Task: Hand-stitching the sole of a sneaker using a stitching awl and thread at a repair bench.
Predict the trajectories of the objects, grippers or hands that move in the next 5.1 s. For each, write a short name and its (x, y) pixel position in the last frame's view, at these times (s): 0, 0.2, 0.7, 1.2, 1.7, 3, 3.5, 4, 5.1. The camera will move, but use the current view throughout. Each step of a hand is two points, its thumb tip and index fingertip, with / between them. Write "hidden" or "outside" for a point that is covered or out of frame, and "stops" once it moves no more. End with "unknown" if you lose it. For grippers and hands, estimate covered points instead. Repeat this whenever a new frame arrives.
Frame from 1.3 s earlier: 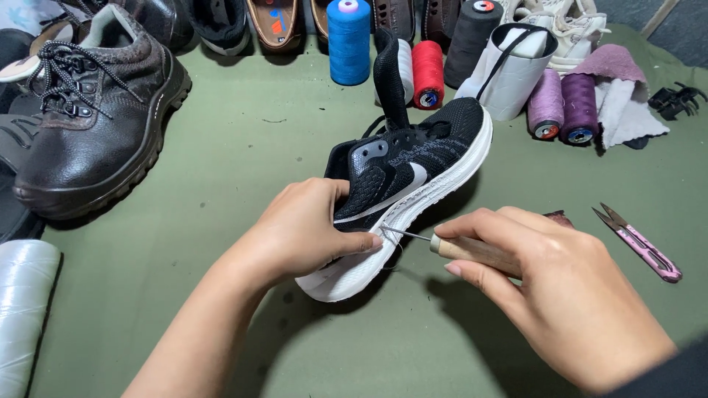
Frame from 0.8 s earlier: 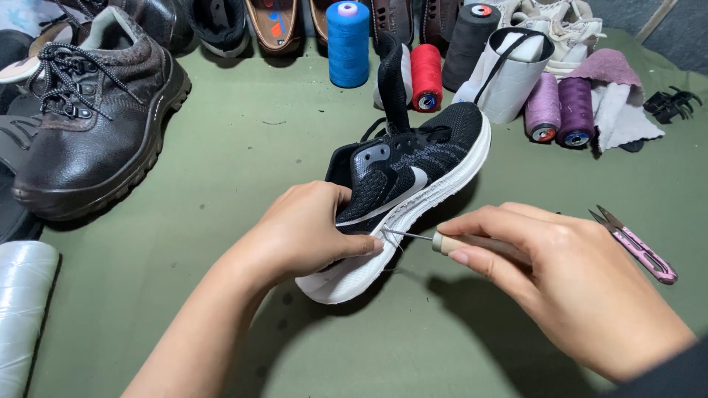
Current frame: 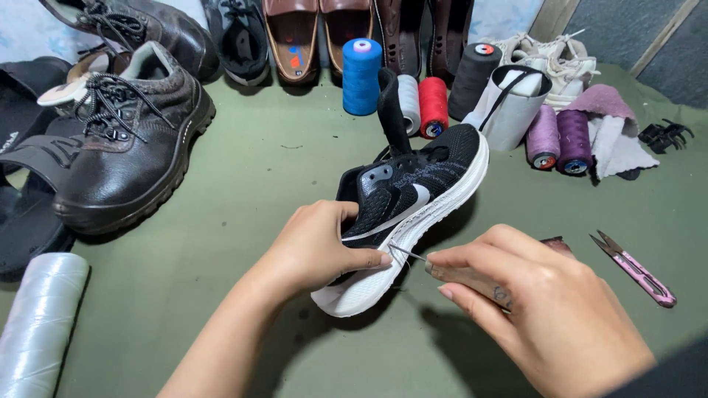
wooden-handled stitching awl: (459, 276) (453, 268) (454, 262) (458, 258) (454, 262) (434, 279) (436, 289) (434, 295) (428, 305)
left hand: (388, 263)/(347, 250) (387, 256)/(332, 239) (385, 255)/(354, 248) (377, 244)/(343, 239) (369, 250)/(356, 244) (374, 254)/(358, 244) (383, 263)/(363, 251) (382, 263)/(362, 254) (378, 265)/(351, 255)
right hand: (451, 289)/(434, 269) (443, 279)/(431, 262) (446, 272)/(434, 261) (447, 270)/(434, 252) (434, 271)/(428, 247) (423, 289)/(427, 267) (423, 291)/(437, 292) (419, 300)/(435, 292) (435, 282)/(434, 278)

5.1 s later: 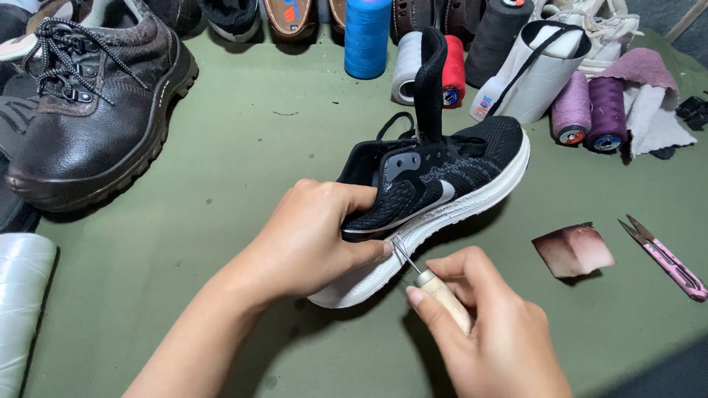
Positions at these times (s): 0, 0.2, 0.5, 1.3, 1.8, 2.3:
black sneaker with white sole: (424, 197) (423, 197) (423, 198) (439, 209) (439, 211) (429, 219)
wooden-handled stitching awl: (439, 295) (441, 295) (438, 297) (431, 318) (433, 304) (424, 302)
left hand: (383, 249)/(353, 238) (383, 250)/(355, 239) (382, 250)/(356, 242) (389, 268)/(373, 266) (389, 271)/(377, 269) (313, 248)/(312, 192)
right hand: (448, 270)/(447, 265) (441, 279)/(444, 283) (450, 267)/(449, 273) (416, 281)/(420, 294) (422, 301)/(411, 278) (411, 300)/(401, 281)

